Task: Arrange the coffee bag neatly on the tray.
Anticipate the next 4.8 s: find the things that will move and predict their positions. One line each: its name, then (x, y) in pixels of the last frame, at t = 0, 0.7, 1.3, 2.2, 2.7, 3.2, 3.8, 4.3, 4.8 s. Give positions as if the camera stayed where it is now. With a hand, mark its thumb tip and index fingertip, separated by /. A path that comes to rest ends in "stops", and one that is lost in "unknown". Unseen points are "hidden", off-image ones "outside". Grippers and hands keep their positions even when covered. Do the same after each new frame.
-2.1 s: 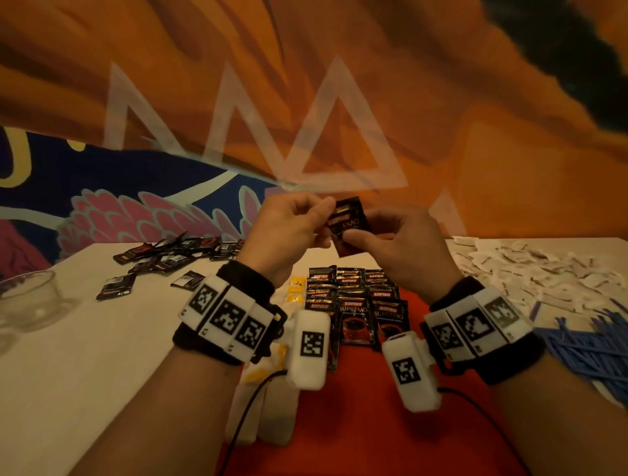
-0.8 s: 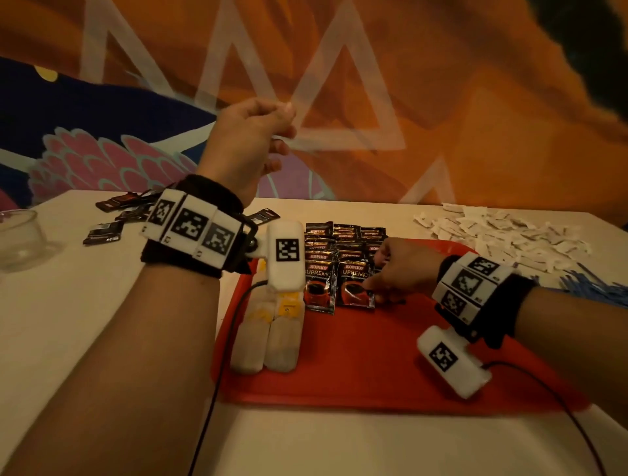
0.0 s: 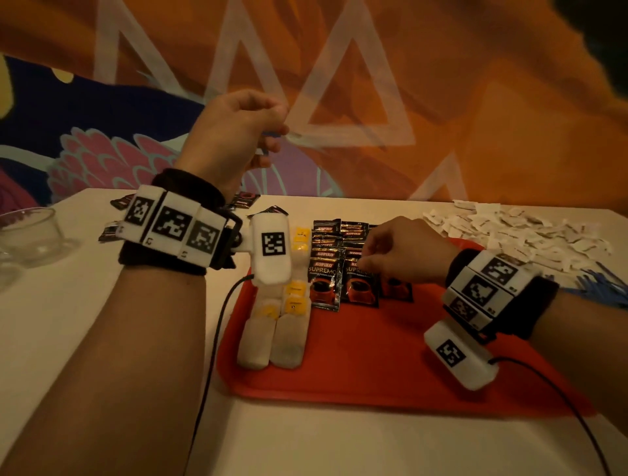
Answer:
bunch of black coffee sachets: (167, 208) (168, 210) (183, 235) (91, 376) (84, 369) (100, 360) (120, 341) (140, 260) (282, 188)
left hand: (279, 108)/(286, 109) (181, 220)/(160, 198) (188, 252)/(181, 224) (101, 388)/(115, 340) (73, 379)/(67, 340) (83, 357)/(82, 327) (111, 333)/(122, 304) (149, 255)/(137, 230) (289, 167)/(299, 170)
right hand: (354, 262)/(362, 261) (302, 256)/(305, 255) (285, 274)/(292, 274) (102, 390)/(141, 328) (130, 369)/(118, 300) (146, 342)/(150, 311) (150, 331)/(169, 317) (141, 254)/(156, 240) (276, 180)/(261, 167)

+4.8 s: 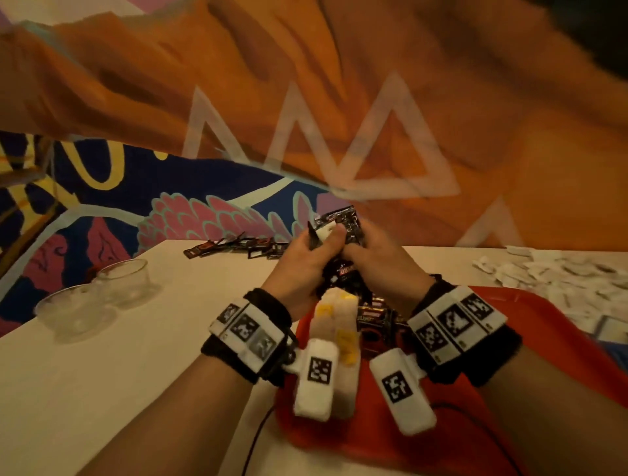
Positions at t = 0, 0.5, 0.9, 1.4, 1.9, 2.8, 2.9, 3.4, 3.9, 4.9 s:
bunch of black coffee sachets: (339, 250) (382, 251) (384, 256) (388, 293) (393, 296) (394, 284) (395, 284) (385, 281) (372, 292) (360, 283)
black coffee sachet: hidden hidden hidden hidden hidden hidden hidden hidden (421, 234) (404, 274)
left hand: (343, 228)/(350, 228) (360, 195)/(401, 230) (393, 249)/(415, 243) (410, 282)/(423, 261) (398, 275)/(423, 265) (372, 248)/(416, 253) (374, 247)/(417, 255) (393, 253)/(402, 246) (366, 235)/(387, 251) (368, 237)/(377, 253)
right hand: (332, 240)/(319, 228) (372, 252)/(370, 243) (388, 254)/(373, 237) (387, 357)/(348, 266) (385, 341)/(357, 252) (380, 325)/(394, 266) (380, 330)/(394, 272) (383, 268)/(386, 265) (420, 232)/(423, 219) (408, 268)/(408, 264)

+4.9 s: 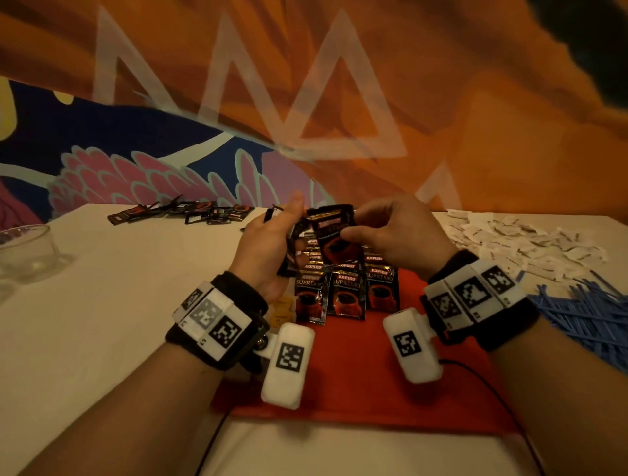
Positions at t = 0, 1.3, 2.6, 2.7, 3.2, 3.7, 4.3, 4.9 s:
bunch of black coffee sachets: (291, 245) (290, 242) (275, 228) (275, 229) (271, 227) (246, 223) (246, 224) (252, 228)
black coffee sachet: (336, 235) (381, 299) stops
black coffee sachet: hidden hidden (314, 222) (314, 223) (306, 237) (328, 290) (311, 305) (313, 306)
left hand: (301, 195)/(310, 213) (300, 230)/(312, 204) (302, 209)/(303, 203) (300, 204)/(303, 200) (298, 207)/(295, 198) (252, 190)/(257, 195) (251, 195)/(255, 198) (258, 207)/(264, 199)
right hand: (343, 229)/(342, 225) (387, 263)/(406, 260) (320, 232)/(322, 224) (321, 231)/(321, 223) (311, 245)/(313, 241) (338, 298)/(346, 300) (319, 311)/(328, 307) (313, 305)/(329, 305)

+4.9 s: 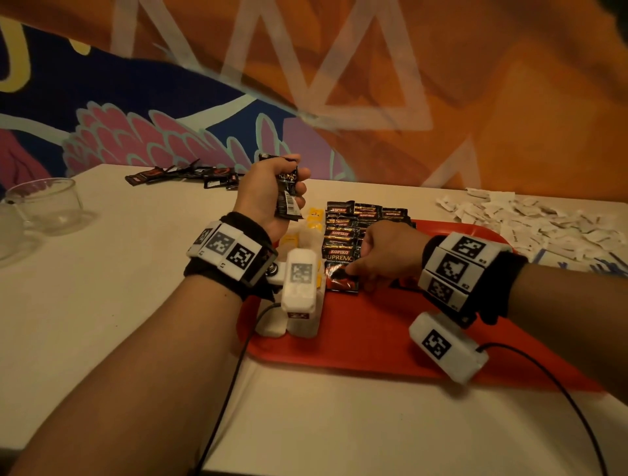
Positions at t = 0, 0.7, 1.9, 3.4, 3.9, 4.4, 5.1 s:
bunch of black coffee sachets: (285, 188) (321, 186) (312, 169) (303, 192) (300, 194) (308, 194) (310, 171)
black coffee sachet: hidden hidden (350, 182) (396, 266) (375, 269) stops
left hand: (292, 167)/(297, 160) (331, 174)/(330, 170) (345, 161)/(341, 161) (320, 160)/(319, 168) (317, 163)/(317, 171) (315, 175)/(327, 175) (348, 151)/(335, 171)
right hand: (343, 267)/(358, 269) (359, 168)/(363, 184) (355, 170)/(373, 159) (405, 268)/(412, 270) (386, 273)/(394, 268) (385, 252)/(398, 244) (359, 185)/(362, 175)

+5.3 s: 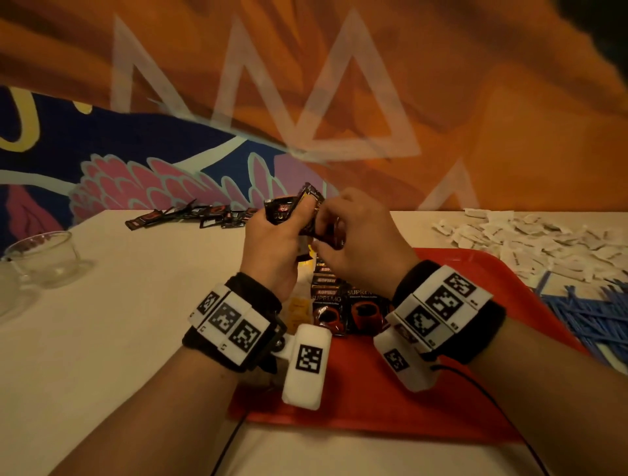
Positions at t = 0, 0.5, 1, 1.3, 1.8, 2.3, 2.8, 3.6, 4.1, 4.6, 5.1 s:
bunch of black coffee sachets: (282, 213) (284, 218) (288, 231) (291, 234) (290, 234) (298, 235) hidden hidden hidden hidden hidden
black coffee sachet: (316, 211) (317, 233) (384, 260) (427, 305) (407, 311) (407, 317) (407, 317) (407, 317) (407, 317) hidden hidden
black coffee sachet: hidden hidden hidden hidden hidden hidden (319, 228) (322, 218) (323, 243) (343, 310) (332, 315)
left hand: (312, 199)/(315, 202) (311, 201)/(315, 215) (289, 192)/(303, 206) (292, 196)/(305, 208) (292, 198)/(305, 209) (308, 209)/(312, 211) (307, 187)/(308, 197) (300, 192)/(310, 195) (301, 214)/(307, 214) (250, 238)/(252, 238) (217, 259)/(220, 258)
right hand: (313, 244)/(319, 232) (329, 238)/(328, 231) (398, 266)/(400, 266) (446, 312)/(448, 313) (427, 315)/(428, 301) (411, 283)/(425, 275) (323, 258)/(337, 252) (331, 243)/(325, 237) (325, 282)/(333, 279) (354, 318)/(361, 326) (340, 323)/(348, 322)

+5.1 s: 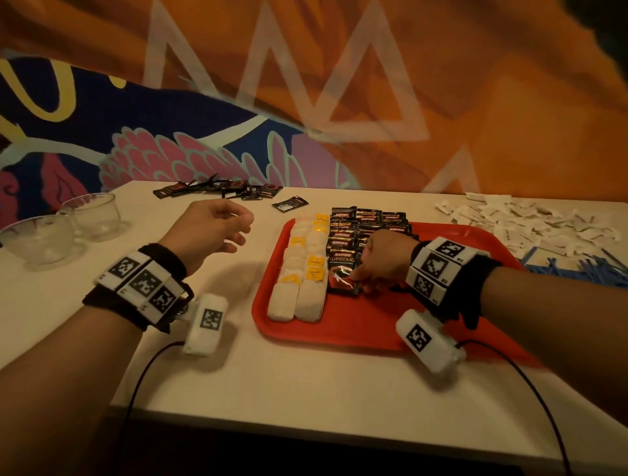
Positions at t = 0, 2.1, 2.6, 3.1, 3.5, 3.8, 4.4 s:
black coffee sachet: (343, 272) hidden hidden hidden (352, 283) stops
pile of black coffee sachets: (218, 188) hidden hidden hidden (206, 251) (193, 253) (199, 255)

